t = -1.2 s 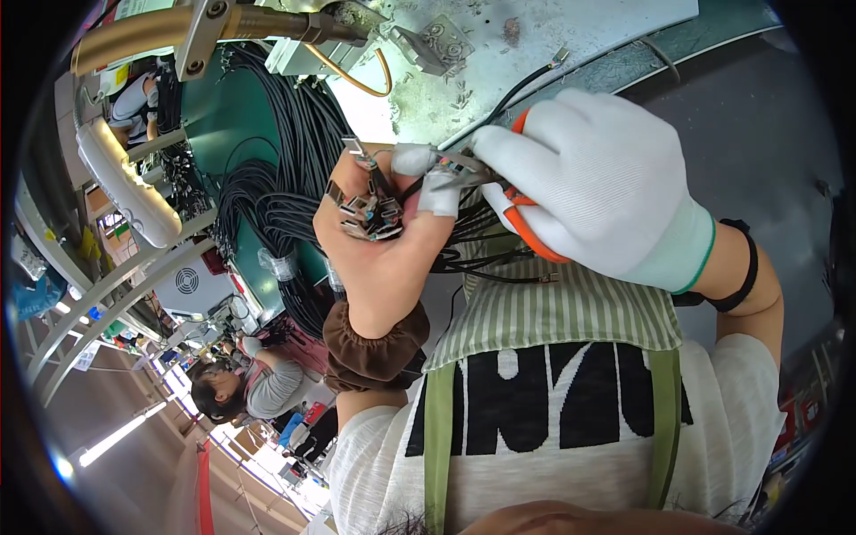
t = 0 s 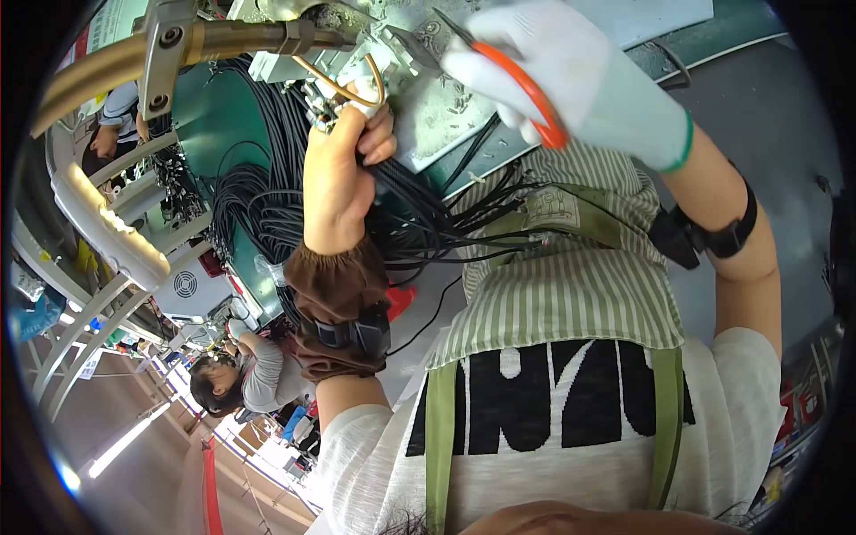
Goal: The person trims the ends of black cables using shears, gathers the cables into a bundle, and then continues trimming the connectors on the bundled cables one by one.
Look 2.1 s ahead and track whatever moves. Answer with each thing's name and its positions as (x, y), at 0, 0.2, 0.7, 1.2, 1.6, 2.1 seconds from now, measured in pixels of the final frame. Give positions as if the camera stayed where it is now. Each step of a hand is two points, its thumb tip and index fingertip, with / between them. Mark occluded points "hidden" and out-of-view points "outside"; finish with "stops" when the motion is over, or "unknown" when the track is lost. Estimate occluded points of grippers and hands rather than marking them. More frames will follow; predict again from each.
orange-handled shears: (484, 64) (451, 36) (472, 34) (475, 43) (489, 33) (518, 143)
bundle of black cables with metal connectors: (408, 194) (412, 183) (416, 188) (420, 190) (413, 182) (472, 231)
left hand: (365, 98)/(368, 97) (380, 74)/(381, 78) (400, 80)/(395, 95) (410, 92)/(403, 107) (387, 73)/(395, 97) (456, 177)/(456, 155)
right hand: (460, 72)/(481, 75) (445, 42)/(455, 35) (461, 79)/(479, 74) (460, 69)/(458, 52) (488, 90)/(492, 74) (494, 160)/(505, 125)

